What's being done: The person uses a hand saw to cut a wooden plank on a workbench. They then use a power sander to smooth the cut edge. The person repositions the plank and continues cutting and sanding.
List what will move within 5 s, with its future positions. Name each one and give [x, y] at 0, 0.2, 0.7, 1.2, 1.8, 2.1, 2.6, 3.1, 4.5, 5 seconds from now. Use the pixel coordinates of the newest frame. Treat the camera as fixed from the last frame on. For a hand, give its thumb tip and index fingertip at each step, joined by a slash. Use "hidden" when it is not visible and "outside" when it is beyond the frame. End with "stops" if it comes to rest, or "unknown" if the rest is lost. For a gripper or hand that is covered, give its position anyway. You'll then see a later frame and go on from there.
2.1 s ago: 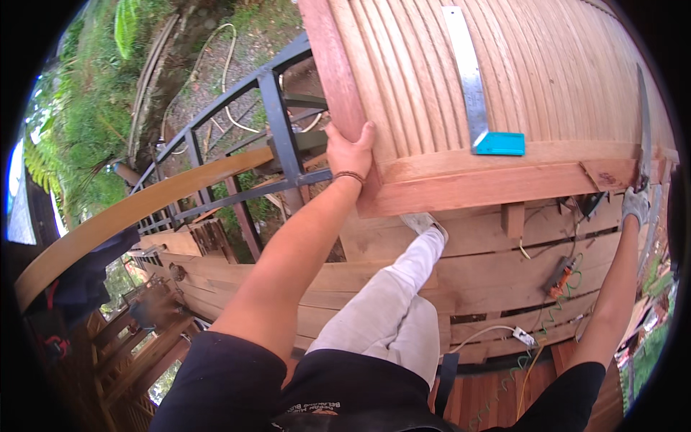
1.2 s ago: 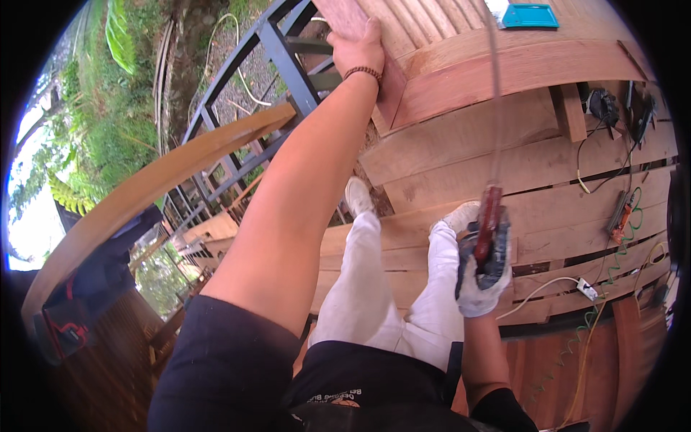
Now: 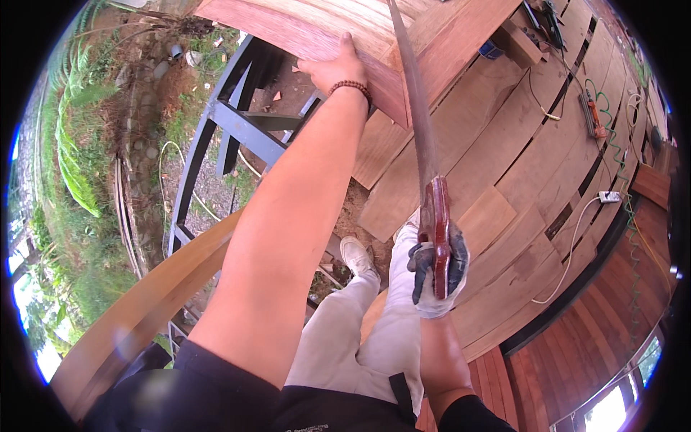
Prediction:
hand saw with red-brown handle: [423, 146] [422, 160] [424, 169] [424, 191] [422, 207] [424, 204] [422, 155] [423, 206] [426, 206] [418, 141]
right hand: [425, 260]/[451, 227] [420, 266]/[443, 240] [421, 273]/[428, 252] [444, 274]/[427, 249] [442, 277]/[424, 249] [438, 279]/[423, 257] [444, 284]/[435, 257] [442, 271]/[428, 246] [429, 265]/[434, 243] [438, 277]/[430, 254]

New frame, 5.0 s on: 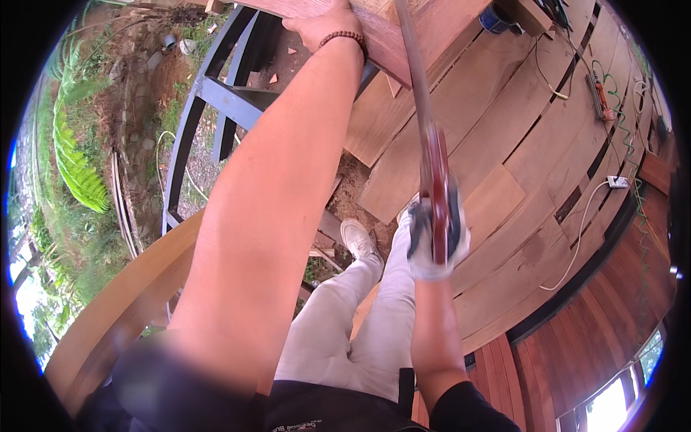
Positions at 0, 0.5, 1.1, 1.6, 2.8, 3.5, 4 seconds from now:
hand saw with red-brown handle: [422, 108] [432, 175] [426, 177] [420, 122] [427, 265] [498, 274] [515, 208]
left hand: outside/[287, 24] outside/[283, 23] outside/[284, 22] outside/[287, 26] [343, 1]/[281, 30] [342, 11]/[277, 37] [472, 102]/[428, 57]
right hand: [448, 259]/[439, 233] [452, 247]/[434, 224] [446, 256]/[429, 232] [429, 251]/[431, 227] [428, 337]/[440, 313] [503, 313]/[512, 294] [531, 249]/[533, 239]

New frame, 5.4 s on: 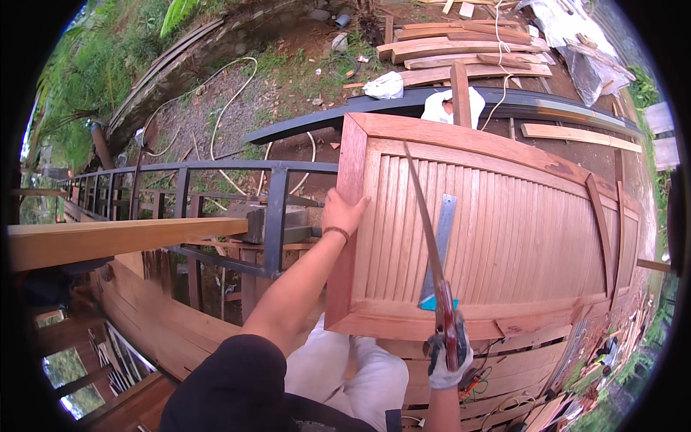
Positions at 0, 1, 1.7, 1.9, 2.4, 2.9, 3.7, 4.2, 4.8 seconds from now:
hand saw with red-brown handle: [434, 254] [409, 174] [403, 165] [414, 179] [393, 157] [420, 190] [384, 148] [403, 170] [400, 170]
left hand: [367, 198]/[335, 194] [364, 173]/[334, 181] stops
right hand: [441, 338]/[457, 317] [451, 228]/[450, 205] [447, 216]/[447, 196] [449, 221]/[449, 196] [444, 221]/[444, 198] [447, 225]/[445, 201] [433, 212]/[434, 190] [431, 205]/[433, 186] [431, 217]/[431, 195]

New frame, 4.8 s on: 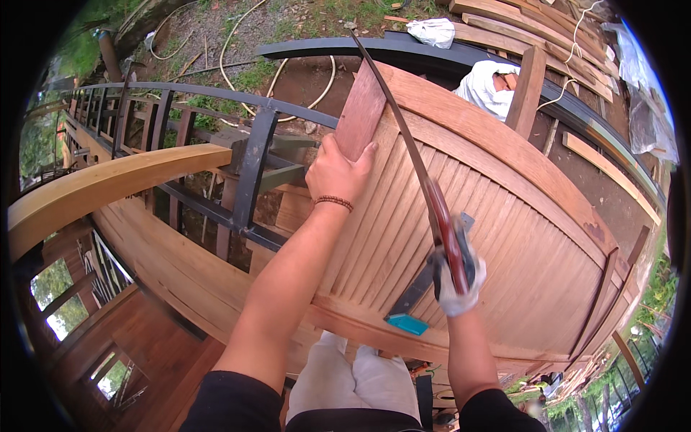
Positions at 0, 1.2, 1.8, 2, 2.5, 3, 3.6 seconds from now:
hand saw with red-brown handle: [419, 162] [424, 153] [415, 136] [418, 159] [414, 143] [408, 120] [394, 97]
left hand: [373, 145]/[334, 143] [368, 118]/[337, 127] stops
right hand: [435, 239]/[447, 210] [452, 257]/[463, 225] [443, 246]/[453, 210] [444, 239]/[458, 201] [439, 223]/[452, 185] [443, 215]/[457, 182] [430, 199]/[437, 167]

